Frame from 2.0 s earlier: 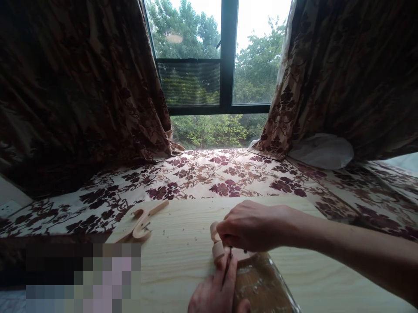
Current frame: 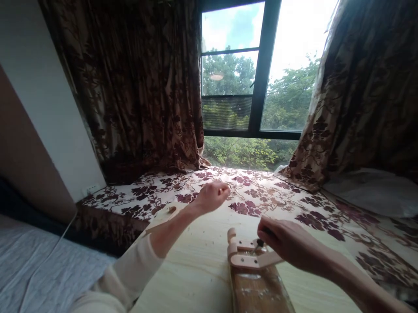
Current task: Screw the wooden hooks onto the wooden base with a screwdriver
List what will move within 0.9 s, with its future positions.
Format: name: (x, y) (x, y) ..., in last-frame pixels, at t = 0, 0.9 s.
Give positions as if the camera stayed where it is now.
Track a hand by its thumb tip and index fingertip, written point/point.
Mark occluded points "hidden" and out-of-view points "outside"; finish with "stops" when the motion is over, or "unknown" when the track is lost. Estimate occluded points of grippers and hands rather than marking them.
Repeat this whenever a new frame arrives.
black-handled screwdriver: (260, 243) (247, 240)
wooden base with two curved hooks: (248, 256) (242, 250)
left hand: (215, 177)/(227, 190) (226, 296)/(242, 266)
right hand: (263, 228)/(269, 237) (247, 233)/(252, 238)

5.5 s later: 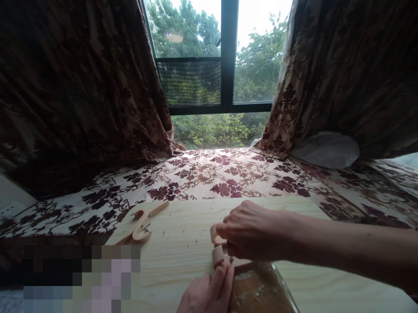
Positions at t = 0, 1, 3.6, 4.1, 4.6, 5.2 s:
right hand: (230, 241)/(230, 241) (232, 244)/(237, 244) (234, 249)/(235, 256) (235, 250)/(239, 255) (233, 248)/(236, 252) (231, 245)/(228, 246)

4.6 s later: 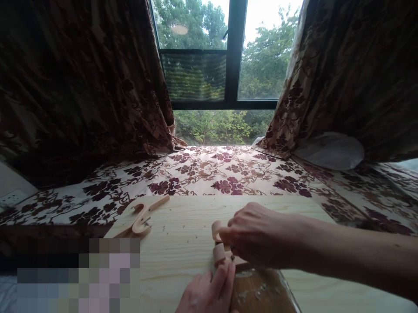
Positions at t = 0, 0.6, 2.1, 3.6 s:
right hand: (236, 246)/(239, 251) (234, 243)/(231, 243) (232, 247)/(238, 254) (237, 238)/(243, 243)

